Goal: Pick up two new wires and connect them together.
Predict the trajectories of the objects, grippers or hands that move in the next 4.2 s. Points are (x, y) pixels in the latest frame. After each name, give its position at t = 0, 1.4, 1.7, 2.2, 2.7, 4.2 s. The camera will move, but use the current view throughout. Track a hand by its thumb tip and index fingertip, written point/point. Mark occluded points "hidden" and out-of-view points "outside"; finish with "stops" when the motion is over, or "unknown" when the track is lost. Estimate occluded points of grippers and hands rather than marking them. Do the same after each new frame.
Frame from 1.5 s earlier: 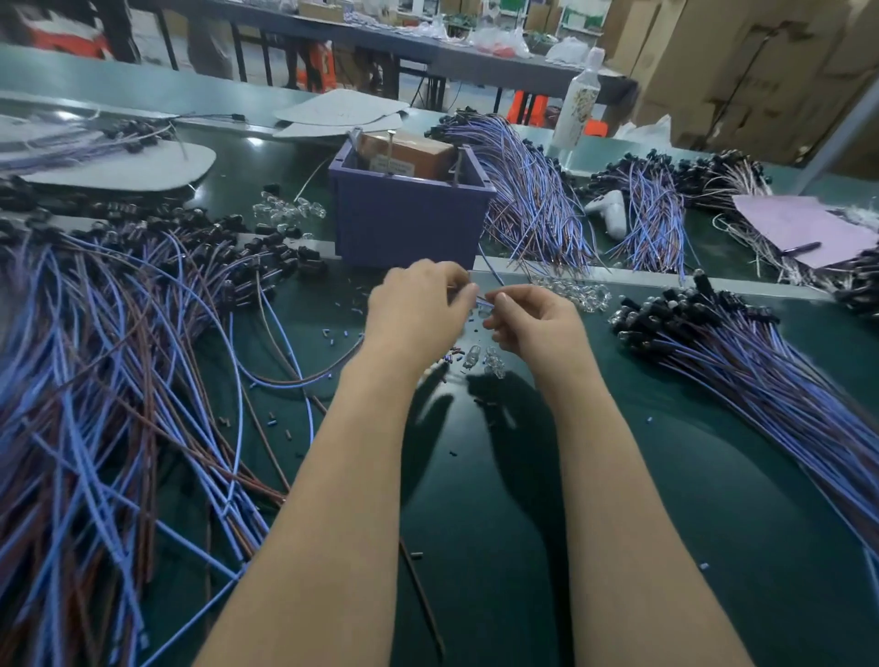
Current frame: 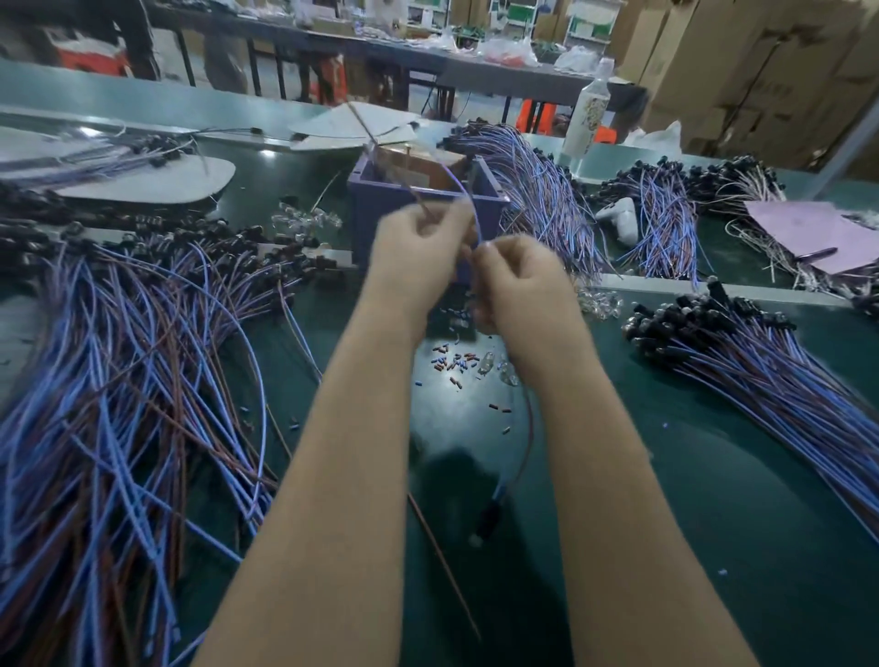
blue and brown wire pair with black bulb socket: (505, 344) (479, 353) (481, 354) (477, 357) stops
left hand: (463, 199)/(471, 221) (433, 291)/(437, 268) (432, 290)/(436, 268) (434, 295)/(435, 271) stops
right hand: (480, 248)/(468, 261) (471, 314)/(503, 253) (484, 311)/(524, 250) (477, 307)/(496, 263) (466, 309)/(478, 267) (469, 314)/(474, 273)

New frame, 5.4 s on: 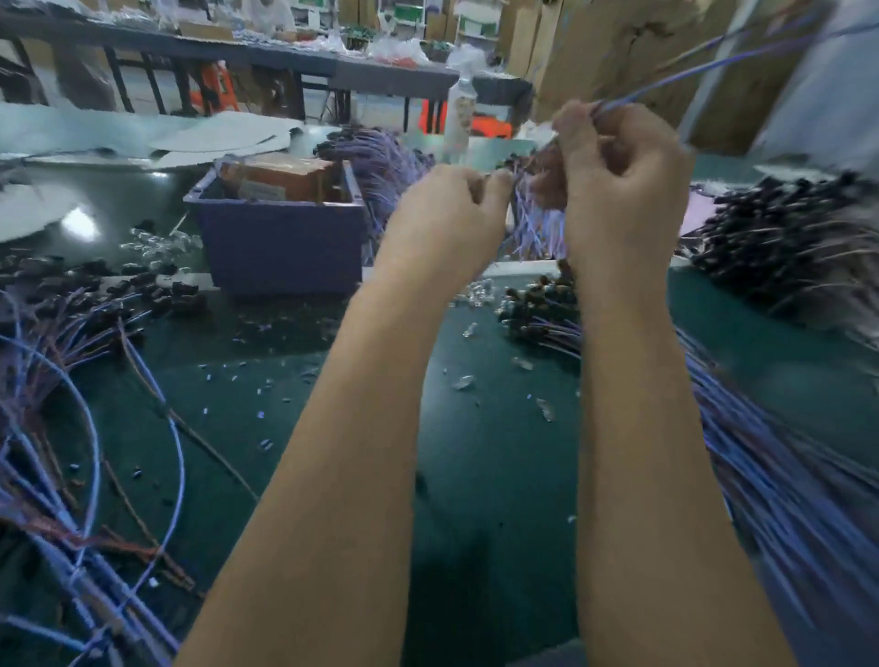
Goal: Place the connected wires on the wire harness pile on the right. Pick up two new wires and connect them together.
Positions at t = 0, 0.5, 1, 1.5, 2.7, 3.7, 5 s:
blue and brown wire pair with black bulb socket: (591, 117) (688, 340) hidden hidden hidden hidden hidden
blue and brown wire pair with black bulb socket: hidden hidden hidden hidden (425, 291) (472, 292) (481, 306)
left hand: (506, 158)/(503, 196) (657, 306)/(665, 307) (578, 239)/(585, 242) (114, 231)/(121, 213) (292, 316)/(303, 321) (268, 300)/(281, 286) (216, 295)/(255, 309)
right hand: (570, 100)/(552, 139) (720, 361)/(689, 360) (599, 316)/(599, 305) (169, 368)/(180, 380) (382, 287)/(368, 296) (465, 282)/(447, 284) (463, 290)/(448, 294)

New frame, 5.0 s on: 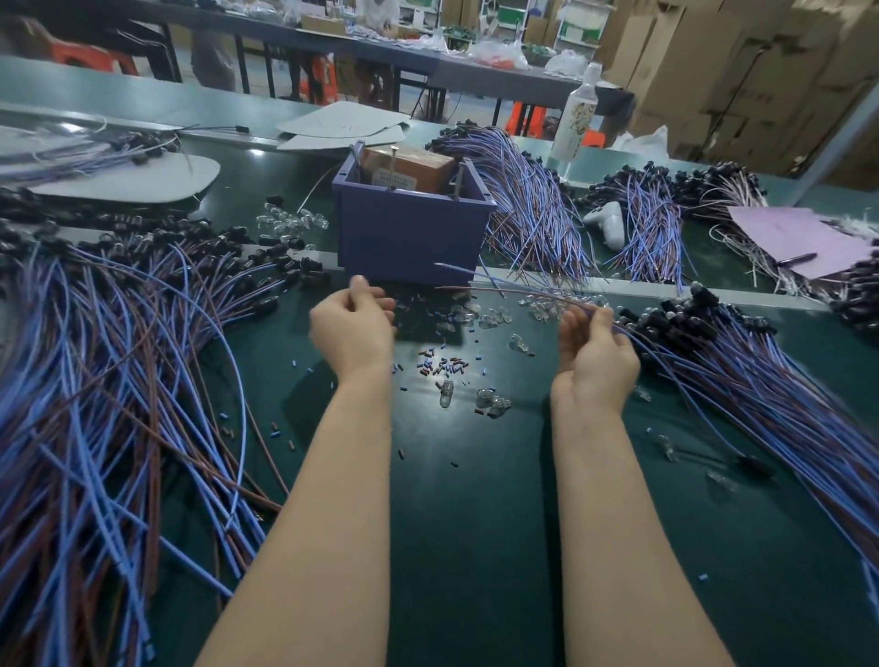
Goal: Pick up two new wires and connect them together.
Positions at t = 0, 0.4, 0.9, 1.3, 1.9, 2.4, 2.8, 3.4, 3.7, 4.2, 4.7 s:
blue and brown wire pair with black bulb socket: (615, 325) (579, 328) (500, 315) (496, 344) (488, 351) (487, 352) (488, 351) (486, 341) stops
left hand: (355, 275)/(386, 293) (464, 275)/(457, 273) (454, 288)/(465, 299) (466, 294)/(471, 306) (433, 285)/(441, 283) (447, 282)/(455, 279) (454, 280)/(459, 277) (442, 283)/(448, 280) stops
right hand: (595, 305)/(582, 307) (557, 296)/(546, 297) (497, 282)/(484, 316) (477, 314)/(465, 308) (488, 313)/(488, 280) (482, 318)/(482, 280) (481, 318)/(478, 283) (479, 324)/(469, 290) stops

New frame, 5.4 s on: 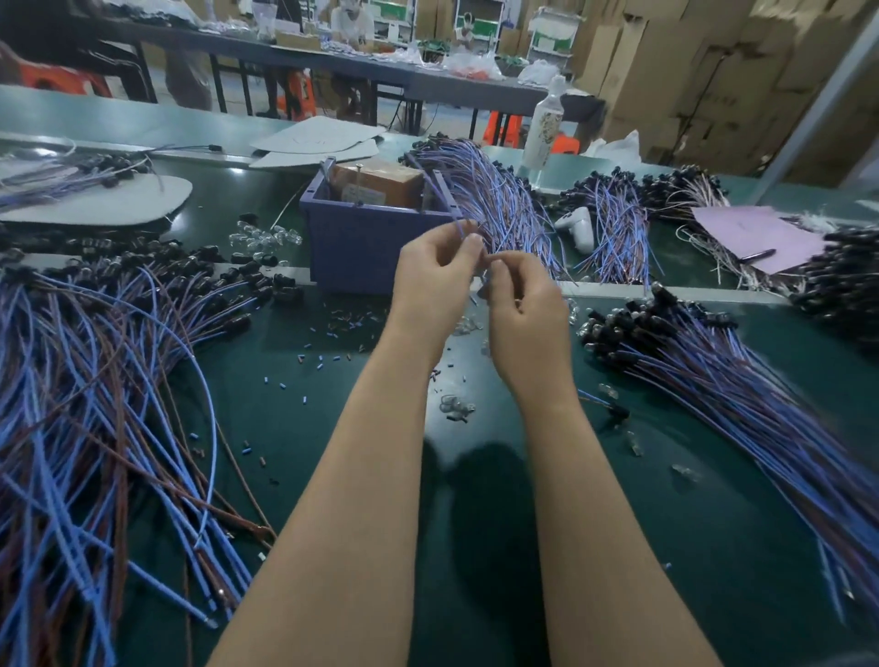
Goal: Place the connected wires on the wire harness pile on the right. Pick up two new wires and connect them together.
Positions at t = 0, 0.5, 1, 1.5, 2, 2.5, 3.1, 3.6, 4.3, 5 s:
blue and brown wire pair with black bulb socket: (488, 268) (846, 215) (795, 373) hidden hidden hidden hidden hidden hidden hidden
blue and brown wire pair with black bulb socket: hidden hidden hidden hidden hidden hidden (458, 374) (421, 295) (445, 328) (530, 286)
left hand: (471, 240)/(481, 228) (820, 171)/(802, 165) (772, 310)/(771, 307) (713, 299)/(717, 301) (288, 194)/(305, 177) (231, 187)/(238, 169) (437, 317)/(424, 330) (362, 285)/(329, 287) (474, 239)/(475, 192) (484, 276)/(498, 336)
right hand: (493, 264)/(477, 265) (817, 215)/(784, 240) outside/(829, 392) (757, 373)/(758, 355) (293, 311)/(297, 332) (268, 303)/(251, 307) (448, 371)/(447, 392) (432, 298)/(425, 305) (427, 296)/(409, 315) (538, 294)/(527, 279)

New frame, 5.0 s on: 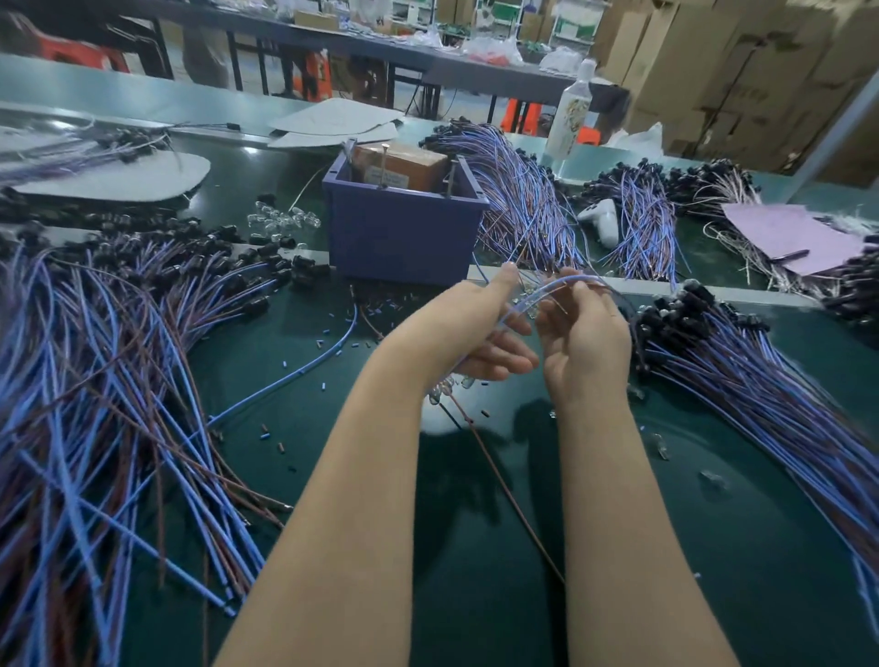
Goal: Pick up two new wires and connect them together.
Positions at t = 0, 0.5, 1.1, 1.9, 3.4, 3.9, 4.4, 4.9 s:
blue and brown wire pair with black bulb socket: (563, 279) (568, 292) (602, 277) (612, 314) (470, 332) (463, 351) stops
small clear glass bulb: hidden hidden hidden hidden (633, 398) (610, 388) stops
left hand: (516, 266)/(527, 330) (464, 317)/(471, 339) (486, 309)/(489, 320) (414, 302)/(427, 278) (446, 294)/(453, 298) (427, 293)/(434, 296) (436, 300)/(445, 303) (435, 300)/(442, 304)
right hand: (569, 288)/(559, 272) (500, 297)/(495, 306) (497, 296)/(495, 305) (502, 291)/(507, 295) (479, 304)/(468, 307) (468, 319)/(464, 283) (457, 330)/(449, 298) (455, 331)/(445, 300)

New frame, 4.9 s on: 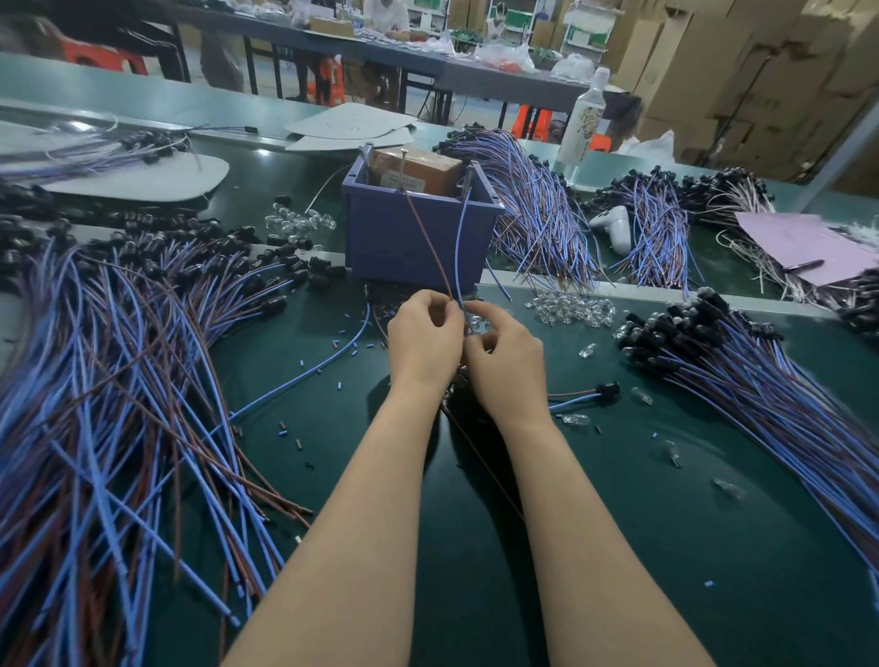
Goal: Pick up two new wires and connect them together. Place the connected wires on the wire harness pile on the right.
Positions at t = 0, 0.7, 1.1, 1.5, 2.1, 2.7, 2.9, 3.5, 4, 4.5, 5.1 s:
blue and brown wire pair with black bulb socket: (474, 351) (476, 353) (479, 354) (477, 353) (477, 354) (477, 354) (476, 354) (469, 331) (315, 298) (305, 324) (306, 337)
small clear glass bulb: (624, 391) (628, 394) (634, 397) (634, 395) (633, 396) (633, 396) (633, 396) (633, 401) (491, 366) (508, 317) (564, 308)
left hand: (451, 302)/(457, 306) (456, 308)/(460, 311) (464, 308)/(460, 314) (456, 310)/(461, 315) (456, 308)/(462, 310) (456, 307)/(462, 309) (455, 308)/(463, 310) (449, 270)/(465, 279) (387, 241)/(366, 211) (507, 326)/(510, 325) (489, 303)/(493, 306)
right hand: (470, 333)/(460, 302) (471, 337)/(460, 305) (476, 336)/(466, 308) (475, 337)/(464, 305) (474, 337)/(464, 304) (475, 338)/(460, 305) (471, 336)/(458, 306) (479, 323)/(462, 309) (491, 358)/(479, 355) (510, 311)/(504, 320) (559, 304)/(551, 316)

